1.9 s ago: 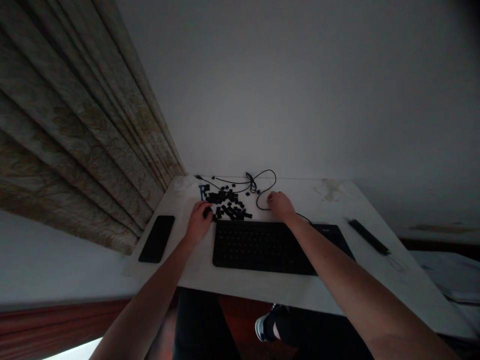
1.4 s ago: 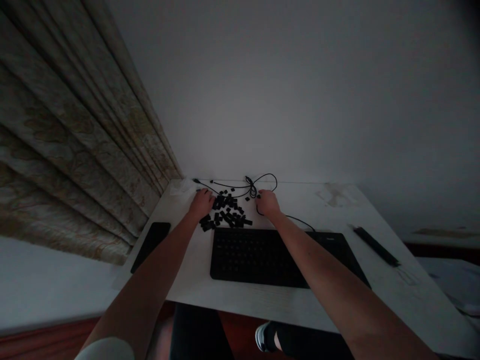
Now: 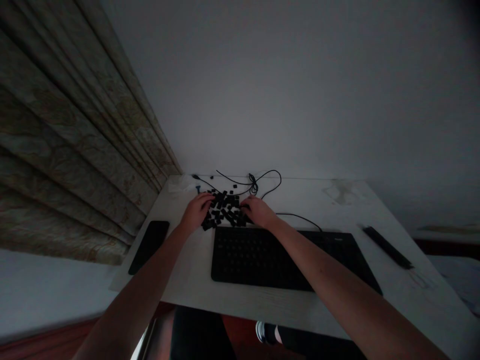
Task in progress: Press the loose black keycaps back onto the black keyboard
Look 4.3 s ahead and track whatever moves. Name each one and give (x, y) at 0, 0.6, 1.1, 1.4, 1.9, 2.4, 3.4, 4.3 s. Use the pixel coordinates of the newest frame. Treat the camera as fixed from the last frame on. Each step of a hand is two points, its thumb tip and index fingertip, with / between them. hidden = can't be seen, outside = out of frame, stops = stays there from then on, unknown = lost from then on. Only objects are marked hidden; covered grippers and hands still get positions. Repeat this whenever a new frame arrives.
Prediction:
left hand: (210, 203)/(216, 201) (207, 233)/(209, 227) (210, 235)/(210, 229) (203, 227)/(206, 222) (198, 218)/(200, 216) (200, 219)/(202, 219) (215, 221)/(219, 218) (224, 217)/(222, 216)
right hand: (243, 207)/(241, 208) (241, 210)/(238, 207) (249, 222)/(244, 218) (252, 219)/(247, 216) (250, 215)/(248, 211) (227, 211)/(224, 203) (263, 220)/(259, 221) (343, 259)/(338, 256)

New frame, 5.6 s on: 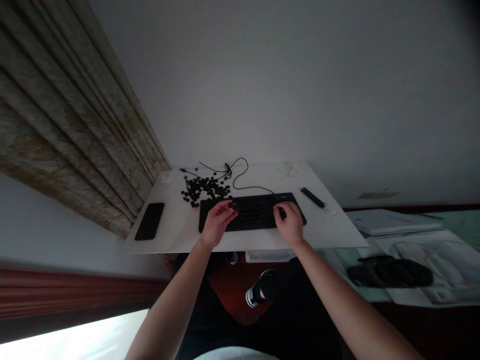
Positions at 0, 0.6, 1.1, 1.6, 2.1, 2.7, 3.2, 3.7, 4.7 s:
black keycap: (233, 205) (251, 221) (269, 229) (287, 229) (276, 206) (271, 205) stops
left hand: (233, 211)/(231, 204) (250, 223)/(253, 217) (264, 229)/(269, 226) (252, 224)/(258, 222) (268, 221)/(270, 217) (267, 222)/(270, 217) (268, 221)/(269, 217) (267, 221)/(270, 217) (274, 224)/(274, 213)
right hand: (276, 209)/(274, 208) (252, 223)/(253, 223) (270, 231)/(269, 232) (289, 227)/(289, 227) (274, 206)/(274, 208) (269, 208)/(271, 208) stops

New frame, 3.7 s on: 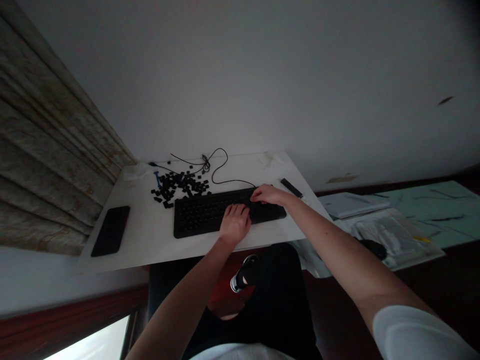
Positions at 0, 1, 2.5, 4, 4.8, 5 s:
wide black keycap: hidden hidden hidden (200, 188) (193, 181) (202, 188)
left hand: (248, 217)/(250, 213) (254, 219)/(254, 208) (255, 218)/(255, 208) (171, 215)/(171, 220) (171, 215)/(172, 216) (170, 214)/(172, 216)
right hand: (250, 203)/(251, 202) (250, 202)/(251, 201) (252, 206)/(255, 202) (198, 191)/(198, 189) (192, 179)/(194, 180) (204, 188)/(203, 189)

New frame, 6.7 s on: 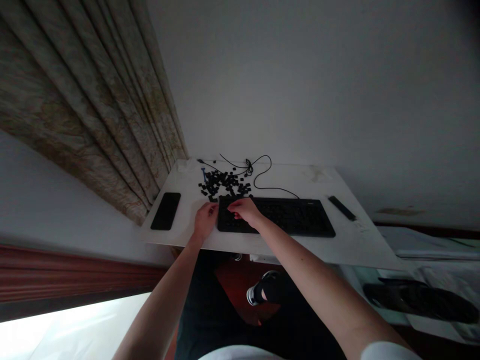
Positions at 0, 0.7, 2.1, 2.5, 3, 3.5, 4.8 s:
right hand: (228, 211)/(229, 210) (224, 211)/(225, 210) (223, 210)/(225, 209) (224, 210)/(225, 209) (223, 210)/(227, 208) (225, 211)/(228, 210) (328, 211)/(328, 216)

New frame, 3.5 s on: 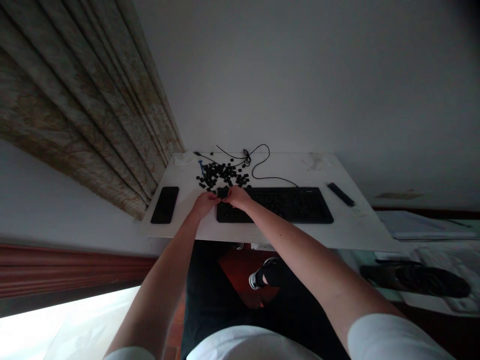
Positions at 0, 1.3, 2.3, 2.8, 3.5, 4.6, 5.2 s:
left hand: (220, 200)/(217, 203) (222, 201)/(220, 202) (224, 202)/(221, 202) (212, 199)/(212, 190) (214, 195)/(212, 187) (214, 188)/(214, 182) (216, 189)/(218, 185)
right hand: (224, 202)/(227, 201) (326, 198)/(326, 202) (282, 186)/(281, 185) (243, 185)/(241, 180) (235, 184)/(235, 175) (231, 176)/(228, 172) (225, 177)/(221, 173)

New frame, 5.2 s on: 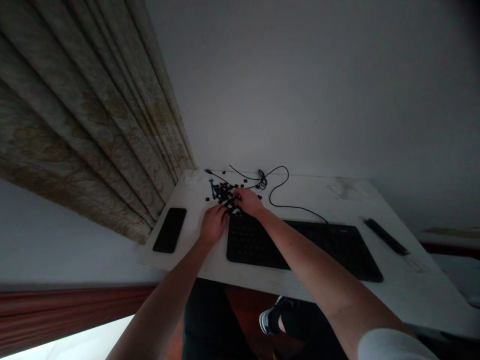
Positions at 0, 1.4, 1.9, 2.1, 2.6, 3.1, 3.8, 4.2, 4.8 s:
pile of loose black keycaps: (227, 197) (228, 203) (233, 200) (237, 199) (239, 200) (240, 200) (245, 202) (239, 206) (239, 206)
black keycap: hidden (238, 199) (246, 205) (247, 206) (254, 209) (325, 217) (332, 231) (323, 234) (320, 242)
left hand: (226, 215)/(229, 210) (208, 203)/(215, 199) (219, 202)/(222, 198) (229, 208)/(228, 203) (237, 211)/(236, 205) (235, 206)/(241, 204) (241, 211)/(244, 204) (278, 254)/(280, 247) (273, 254)/(276, 246)
right hand: (237, 201)/(233, 196) (240, 200)/(238, 196) (246, 210)/(247, 202) (248, 212)/(248, 204) (254, 214)/(254, 207) (324, 219)/(324, 214) (330, 234)/(328, 231) (322, 236)/(319, 234) (320, 242)/(317, 242)

